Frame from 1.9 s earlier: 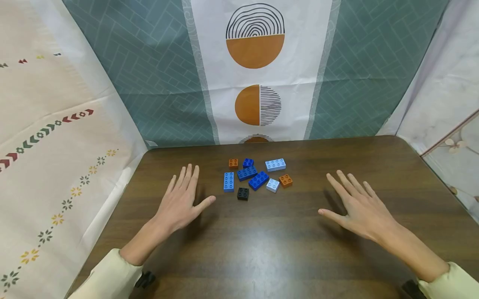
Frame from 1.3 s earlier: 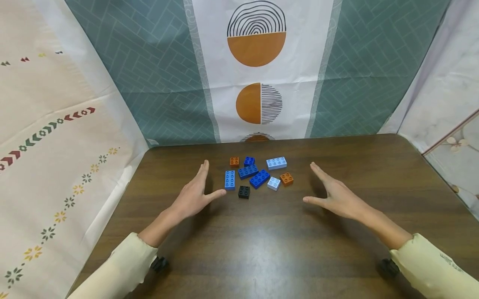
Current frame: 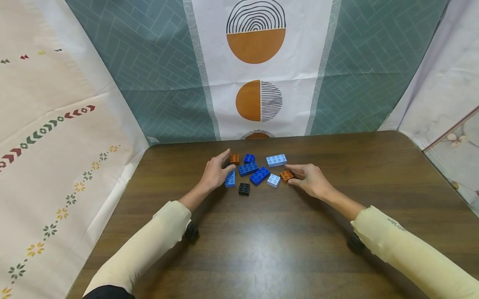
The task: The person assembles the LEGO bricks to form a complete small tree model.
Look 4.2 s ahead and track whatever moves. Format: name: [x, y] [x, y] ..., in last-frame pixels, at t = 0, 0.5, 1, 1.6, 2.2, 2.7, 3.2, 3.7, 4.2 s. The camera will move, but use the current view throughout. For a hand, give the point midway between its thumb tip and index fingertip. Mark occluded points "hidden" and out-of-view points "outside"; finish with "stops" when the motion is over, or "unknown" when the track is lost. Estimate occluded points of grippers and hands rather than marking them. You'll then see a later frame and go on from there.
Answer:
small orange square brick: [234, 159] [235, 159] [234, 158] [236, 157] [245, 173] [256, 187] [264, 195] stops
small orange square brick: [287, 175] [286, 176] [287, 177] [289, 181] [275, 197] [269, 200] stops
left hand: [230, 157] [231, 155] [230, 155] [232, 155] [241, 172] [253, 186] [261, 195] stops
right hand: [286, 174] [286, 174] [287, 175] [289, 179] [274, 194] [268, 198] stops

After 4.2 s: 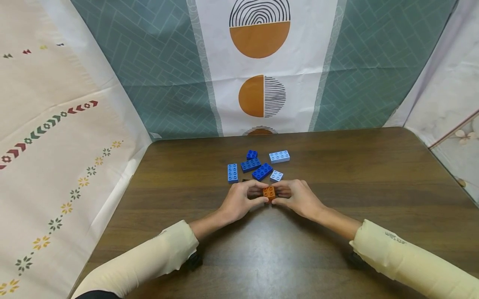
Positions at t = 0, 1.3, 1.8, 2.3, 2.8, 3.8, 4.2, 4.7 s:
small black square brick: [247, 185] [247, 185] [247, 185] [247, 185] [247, 185] [247, 185] [248, 184] [259, 184]
left hand: [266, 194] [268, 193] [267, 194] [247, 174] [247, 180] [246, 184] [247, 183] [257, 183]

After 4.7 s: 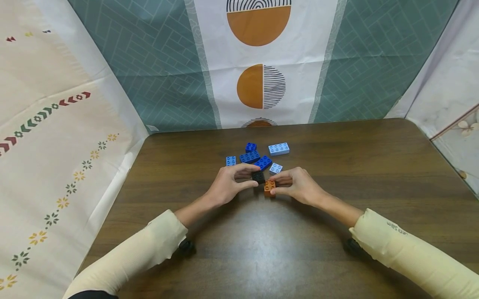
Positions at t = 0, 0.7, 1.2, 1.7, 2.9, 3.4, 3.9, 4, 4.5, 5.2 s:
small black square brick: [258, 178] [268, 182] stops
left hand: [256, 177] [266, 182] stops

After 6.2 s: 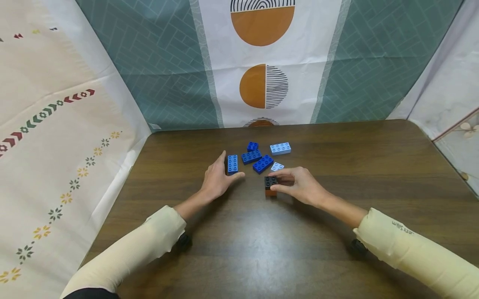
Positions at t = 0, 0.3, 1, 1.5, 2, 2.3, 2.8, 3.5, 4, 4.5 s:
long medium-blue brick: [233, 164] [232, 164] [230, 161] [234, 159] [249, 172] [255, 178] stops
left hand: [232, 161] [233, 161] [229, 160] [232, 159] [246, 172] [252, 178] [256, 180] [260, 179] stops

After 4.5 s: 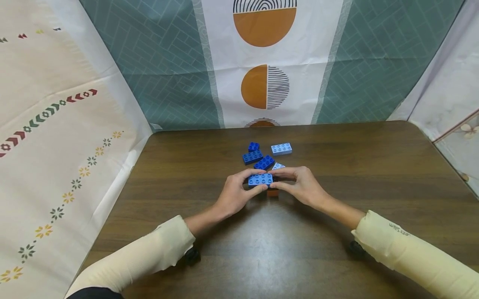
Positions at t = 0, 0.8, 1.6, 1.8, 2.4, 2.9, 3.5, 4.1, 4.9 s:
long pale-blue brick: [281, 149] [281, 149] [281, 149] [281, 149] [280, 150] [280, 153] [286, 156] [286, 167] [285, 178]
right hand: [268, 180] [273, 170] [284, 141] [281, 142] [278, 146] [277, 150] [279, 154] [279, 166] [274, 179]

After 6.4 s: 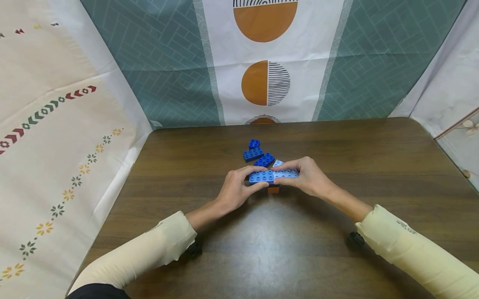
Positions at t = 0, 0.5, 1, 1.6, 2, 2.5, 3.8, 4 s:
long dark-blue brick: [253, 154] [253, 154] [253, 154] [253, 154] [253, 154] [253, 154] [263, 169] [265, 171]
left hand: [265, 177] [266, 176] [250, 152] [240, 146] [244, 150] [248, 154] [257, 168] [259, 171]

